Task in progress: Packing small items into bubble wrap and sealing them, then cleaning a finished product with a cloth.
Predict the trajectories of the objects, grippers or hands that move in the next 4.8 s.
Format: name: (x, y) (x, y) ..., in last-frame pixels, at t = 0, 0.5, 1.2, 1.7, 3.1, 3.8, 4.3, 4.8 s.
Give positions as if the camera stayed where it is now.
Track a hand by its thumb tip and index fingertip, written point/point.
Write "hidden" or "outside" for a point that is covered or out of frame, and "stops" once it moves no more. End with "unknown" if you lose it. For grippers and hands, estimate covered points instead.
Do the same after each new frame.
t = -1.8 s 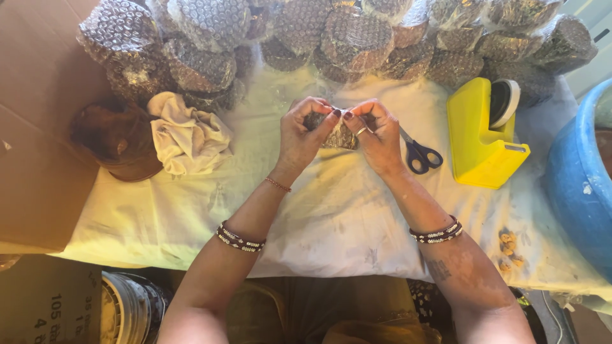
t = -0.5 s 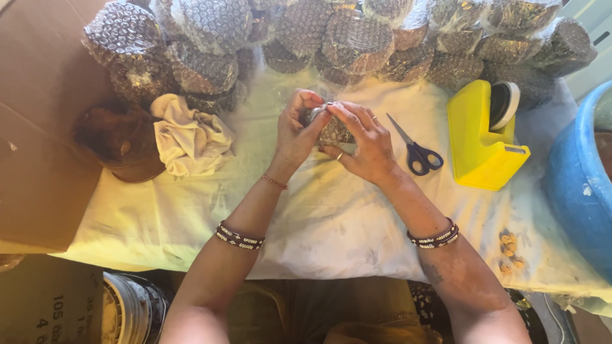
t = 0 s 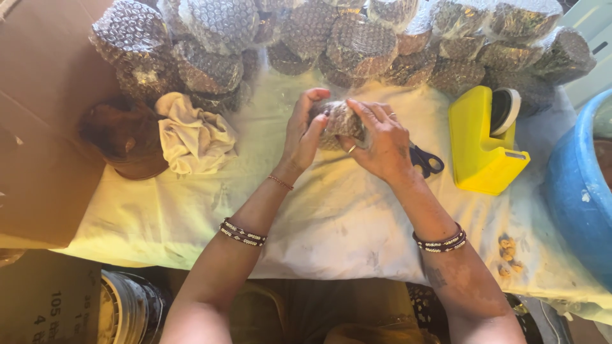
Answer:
bubble-wrapped wooden bowl: (338, 124) (370, 88) (368, 18) (366, 23) stops
left hand: (322, 119)/(326, 94) (317, 99)/(309, 88) (334, 105)/(321, 92) (340, 106)/(327, 94) (307, 99)/(304, 81) outside unknown
right hand: (344, 139)/(350, 99) (395, 87)/(391, 88) (392, 5)/(403, 21) (398, 55)/(405, 49) (353, 130)/(358, 124) (350, 129)/(353, 125) (354, 125)/(356, 120) (358, 127)/(360, 123)

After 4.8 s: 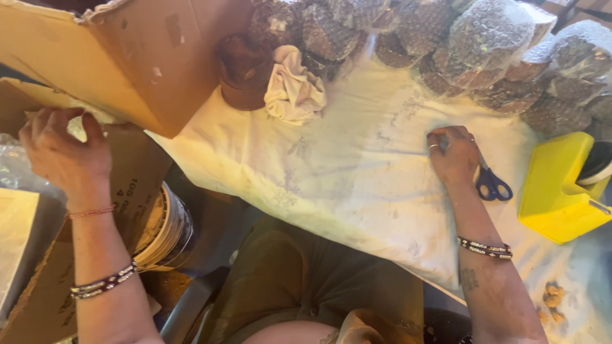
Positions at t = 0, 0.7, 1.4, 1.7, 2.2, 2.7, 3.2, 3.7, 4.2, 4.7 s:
cream cloth: (294, 88) (294, 88) (294, 88) (294, 88) (293, 78) (315, 87) (442, 129) (427, 141) (456, 121) (442, 123)
dark wooden bowl with notched rim: (243, 60) (243, 60) (265, 75) (384, 110) (394, 120) (394, 120) (394, 120) (389, 112) (412, 133) (417, 140)
left hand: (84, 133)/(81, 123) (268, 125)/(262, 126) (272, 75)/(269, 67) (368, 117)/(371, 111) (321, 123)/(322, 93) (328, 103)/(327, 94) (433, 117)/(428, 96) (388, 129)/(387, 122) (408, 157)/(411, 132) (406, 164)/(412, 144)
right hand: (432, 138)/(435, 135) (432, 137)/(435, 135) (431, 137)/(435, 134) (434, 138)/(438, 133) (437, 137)/(442, 127) (427, 131)/(449, 112) (460, 136)/(479, 109) (423, 150)/(439, 125) (449, 129)/(465, 115) (444, 124)/(436, 115)

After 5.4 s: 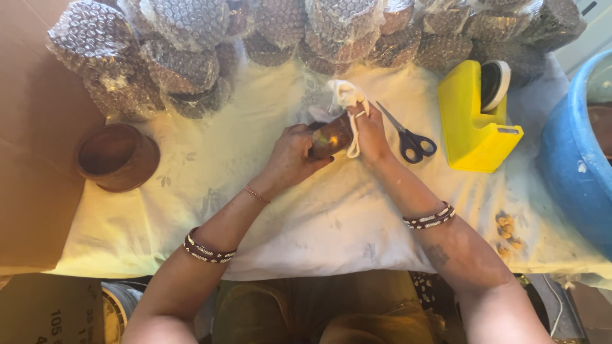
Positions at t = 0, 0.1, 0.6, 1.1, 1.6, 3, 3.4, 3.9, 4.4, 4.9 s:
cream cloth: (349, 99) (349, 99) (314, 121) (356, 102) (364, 102) (338, 107) (315, 119) (370, 88) (320, 127) (369, 88)
dark wooden bowl with notched rim: (330, 137) (329, 132) (312, 148) (320, 134) (338, 126) (321, 146) (317, 114) (344, 123) (340, 119) (337, 116)
left hand: (329, 162)/(325, 144) (330, 161)/(323, 143) (323, 152)/(318, 115) (327, 145)/(319, 118) (334, 159)/(335, 143) (309, 121)/(324, 117) (311, 108)/(320, 95) (338, 118)/(344, 101) (324, 120)/(336, 110) (308, 99)/(325, 95)
right hand: (348, 108)/(341, 100) (350, 106)/(342, 101) (313, 136)/(316, 107) (360, 101)/(352, 94) (362, 100)/(356, 88) (331, 116)/(328, 97) (329, 120)/(342, 87) (364, 90)/(357, 86) (314, 141)/(317, 107) (372, 91)/(353, 96)

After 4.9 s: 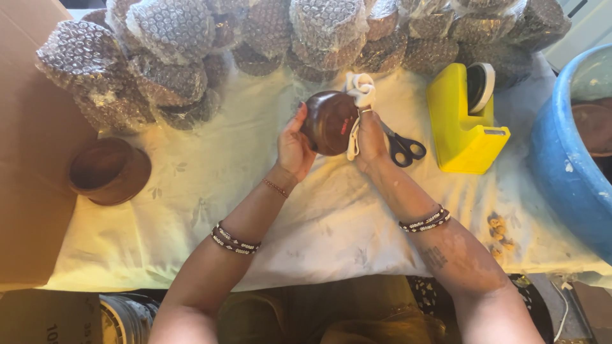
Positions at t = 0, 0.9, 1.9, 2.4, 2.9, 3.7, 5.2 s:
cream cloth: (361, 94) (334, 124) (378, 96) (313, 149) (361, 96) (357, 95) (361, 80)
dark wooden bowl with notched rim: (330, 122) (311, 119) (342, 146) (342, 137) (343, 129) (331, 122) (342, 126)
left hand: (300, 106)/(318, 102) (295, 102)/(324, 102) (353, 147)/(352, 146) (344, 168)/(349, 144) (349, 168)/(338, 155) (346, 146)/(346, 138) (308, 103)/(339, 101)
right hand: (364, 96)/(345, 101) (330, 129)/(342, 101) (382, 95)/(370, 94) (317, 148)/(323, 117) (364, 100)/(351, 101) (351, 100)/(345, 92) (369, 86)/(350, 81)

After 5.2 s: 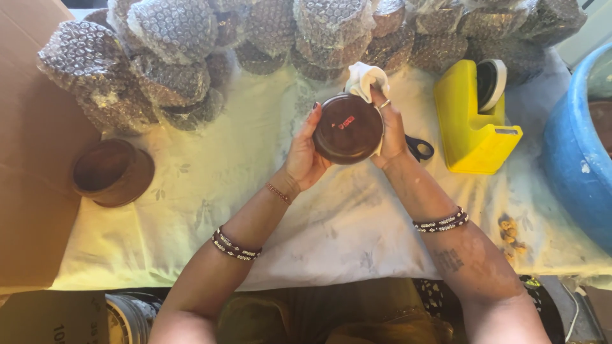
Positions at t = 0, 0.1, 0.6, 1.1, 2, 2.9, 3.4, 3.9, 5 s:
cream cloth: (366, 82) (368, 84) (338, 131) (364, 107) (375, 101) (329, 137) (369, 92) (366, 99) (330, 123)
dark wooden bowl with notched rim: (347, 129) (343, 127) (348, 134) (352, 141) (346, 122) (350, 126) (352, 129) (331, 116) (283, 103)
left hand: (313, 106)/(344, 104) (310, 106)/(339, 103) (353, 138)/(359, 130) (365, 155)/(362, 142) (353, 159)/(352, 127) (338, 134)/(346, 119) (357, 166)/(360, 122) (329, 110)/(309, 80) (250, 85)/(268, 77)
right hand: (374, 89)/(356, 84) (370, 92)/(355, 86) (336, 133)/(333, 110) (363, 108)/(353, 100) (372, 96)/(356, 95) (324, 144)/(326, 114) (375, 97)/(344, 101) (374, 94)/(355, 88) (332, 138)/(346, 87)

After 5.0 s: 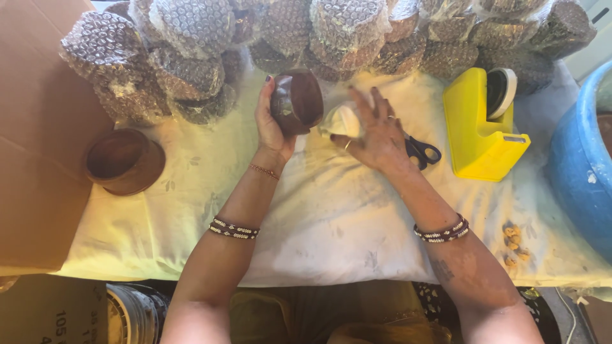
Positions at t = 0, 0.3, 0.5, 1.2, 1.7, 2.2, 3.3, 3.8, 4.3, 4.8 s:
cream cloth: (342, 123) (341, 124) (344, 114) (345, 173) (381, 90) (344, 102) (383, 89) (353, 81) (351, 85) (338, 127)
dark wooden bowl with notched rim: (296, 101) (288, 99) (312, 110) (336, 121) (326, 117) (329, 129) (328, 119) (338, 120) (338, 120) (330, 125)
left hand: (266, 81)/(283, 75) (269, 83)/(277, 78) (297, 92)/(309, 87) (336, 111)/(338, 88) (306, 93)/(337, 94) (321, 102)/(338, 96) (310, 94)/(341, 98) (338, 112)/(331, 85) (336, 112)/(332, 85) (314, 93)/(344, 104)
right hand: (343, 138)/(360, 89) (348, 140)/(334, 122) (347, 120)/(359, 103) (344, 144)/(341, 131) (392, 104)/(408, 81) (348, 139)/(340, 119) (391, 98)/(403, 82) (361, 111)/(342, 99) (348, 120)/(338, 99) (322, 160)/(329, 127)

